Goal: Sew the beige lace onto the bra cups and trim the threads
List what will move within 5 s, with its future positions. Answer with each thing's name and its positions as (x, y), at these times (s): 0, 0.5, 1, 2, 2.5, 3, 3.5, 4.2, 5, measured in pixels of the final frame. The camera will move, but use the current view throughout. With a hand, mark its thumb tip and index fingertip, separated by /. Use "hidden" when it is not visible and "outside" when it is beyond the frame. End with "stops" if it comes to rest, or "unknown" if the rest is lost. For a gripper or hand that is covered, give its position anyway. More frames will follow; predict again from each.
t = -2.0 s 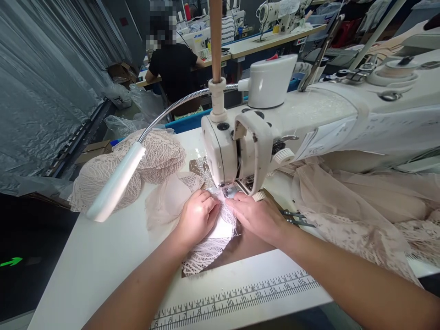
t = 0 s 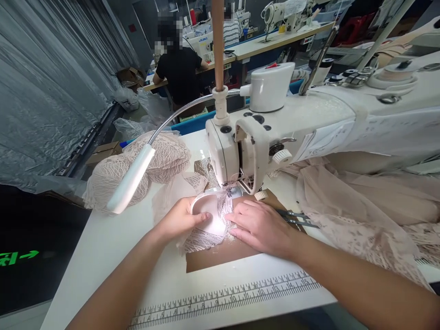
beige lace bra cup: (210, 220) (211, 221) (211, 217) (215, 218) (208, 218) (208, 216) (206, 213) (202, 204) (201, 198)
left hand: (215, 215)/(217, 206) (216, 217)/(215, 215) (215, 212)/(216, 203) (210, 206)/(213, 200) (221, 218)/(234, 209) (219, 216)/(231, 203) (220, 212)/(231, 200) (227, 224)/(227, 202) (220, 216)/(226, 213)
right hand: (232, 227)/(229, 222) (241, 209)/(233, 209) (245, 207)/(234, 204) (243, 219)/(237, 222) (244, 207)/(234, 208) (242, 206)/(233, 205) (243, 207)/(233, 207) (243, 210)/(231, 210) (243, 214)/(231, 216)

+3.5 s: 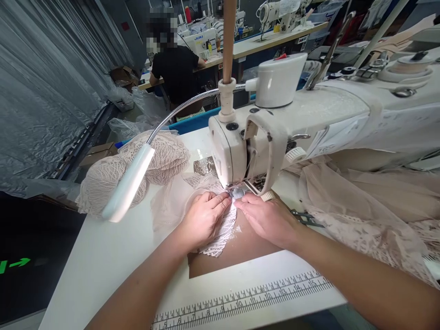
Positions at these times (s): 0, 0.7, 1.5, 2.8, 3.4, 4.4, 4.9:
beige lace bra cup: (208, 214) (203, 205) (202, 199) (202, 195) (203, 195) (202, 193) (200, 189)
left hand: (223, 214)/(233, 201) (230, 226)/(230, 203) (223, 219)/(228, 215) (224, 231)/(235, 221) (222, 231)/(235, 226) (227, 218)/(233, 207) (222, 216)/(234, 206)
right hand: (247, 207)/(236, 208) (246, 210)/(234, 211) (246, 215)/(234, 217) (249, 223)/(237, 225) (250, 224)/(240, 227) (249, 227)/(243, 230) (250, 213)/(239, 213)

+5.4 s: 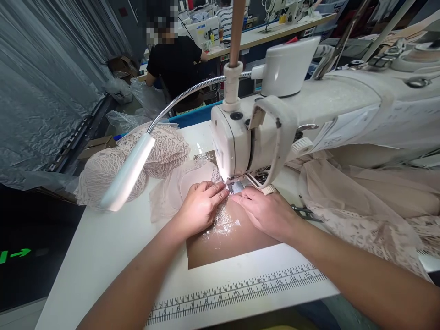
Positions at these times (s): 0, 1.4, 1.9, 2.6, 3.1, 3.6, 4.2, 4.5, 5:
beige lace bra cup: (198, 179) (199, 199) (199, 196) (197, 192) (198, 191) (196, 189) (195, 187) (194, 185) (193, 181)
left hand: (219, 203)/(230, 191) (233, 222)/(235, 203) (231, 231)/(234, 206) (220, 204)/(208, 217) (224, 219)/(226, 217) (226, 214)/(232, 198) (221, 212)/(233, 201) (219, 211)/(231, 200) (216, 203)/(227, 193)
right hand: (247, 202)/(235, 199) (246, 205)/(236, 206) (246, 205)/(235, 203) (233, 206)/(240, 216) (242, 217)/(252, 230) (243, 216)/(250, 229) (241, 213)/(247, 223) (241, 212)/(242, 217) (237, 209)/(230, 204)

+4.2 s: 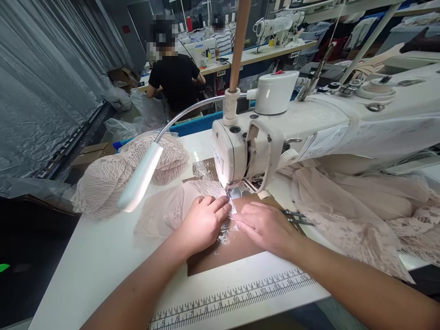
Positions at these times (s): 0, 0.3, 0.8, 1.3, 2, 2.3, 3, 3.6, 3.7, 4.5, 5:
beige lace bra cup: (195, 192) (193, 191) (192, 187) (188, 185) (224, 244) (231, 249) (230, 264) (231, 270) (230, 270) (234, 273) (236, 274)
dark metal thread snips: (296, 217) (296, 217) (296, 217) (296, 217) (285, 207) (284, 210) (244, 215) (249, 217) (249, 218) (244, 226) (248, 220)
left hand: (220, 217)/(231, 207) (218, 216)/(230, 206) (215, 208)/(226, 199) (217, 208)/(218, 192) (249, 296)/(261, 290) (222, 229)/(215, 199) (230, 226)/(223, 226) (233, 229)/(235, 218) (234, 230)/(234, 213) (236, 234)/(236, 232) (233, 237)/(234, 234)
right hand: (239, 218)/(245, 228) (239, 217)/(240, 222) (236, 214)/(228, 209) (236, 215)/(228, 207) (298, 215)/(282, 214) (292, 213)/(289, 217) (239, 223)/(235, 219) (242, 223)/(232, 218) (242, 224)/(232, 218) (238, 230)/(227, 223) (240, 221)/(233, 221)

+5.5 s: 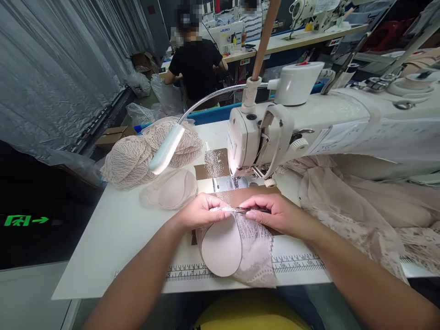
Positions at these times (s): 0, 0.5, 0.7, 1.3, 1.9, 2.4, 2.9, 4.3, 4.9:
beige lace bra cup: (234, 247) (237, 252) (237, 253) (239, 258) (240, 259) (244, 259) (249, 261) (248, 253) (243, 253)
dark metal thread snips: (250, 210) (246, 212) (248, 210) (242, 214) (246, 205) (243, 211) (248, 217) (251, 210) (249, 228)
left hand: (231, 215)/(232, 218) (237, 219)/(231, 225) (236, 222)/(236, 223) (241, 226)/(221, 226) (241, 226)/(231, 228) (219, 221)/(228, 205) (229, 228)/(229, 221) (225, 214)/(216, 210) (221, 217)/(209, 226)
right hand: (246, 213)/(238, 211) (240, 213)/(232, 214) (244, 212)/(236, 211) (239, 217)/(231, 216) (237, 211)/(230, 200) (235, 215)/(236, 216) (240, 221)/(242, 224) (238, 211)/(239, 219) (245, 222)/(240, 224)

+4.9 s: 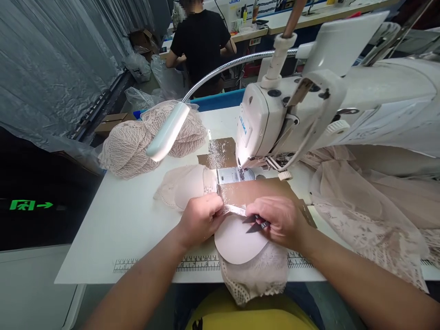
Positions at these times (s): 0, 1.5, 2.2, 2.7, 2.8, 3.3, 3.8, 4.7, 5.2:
beige lace bra cup: (249, 249) (245, 247) (244, 247) (245, 249) (245, 249) (246, 250) (283, 250) (281, 256) (281, 256)
beige lace bra cup: (184, 186) (184, 186) (184, 186) (184, 186) (184, 186) (217, 181) (199, 206) (194, 232) (204, 245)
dark metal thread snips: (256, 223) (260, 204) (259, 198) (254, 205) (253, 205) (265, 202) (270, 221) (232, 196) (239, 194)
left hand: (226, 211)/(213, 219) (229, 199)/(228, 188) (240, 206)/(233, 184) (241, 209)/(232, 179) (241, 209)/(232, 179) (215, 187)/(212, 170) (201, 195)/(196, 172) (212, 200)/(216, 187) (203, 220)/(202, 214)
right hand: (252, 216)/(246, 219) (245, 204)/(243, 209) (254, 199)/(244, 196) (247, 208)/(238, 204) (247, 209)/(238, 205) (250, 206)/(244, 194) (288, 221)/(280, 227) (222, 202)/(232, 208) (229, 203)/(224, 201)

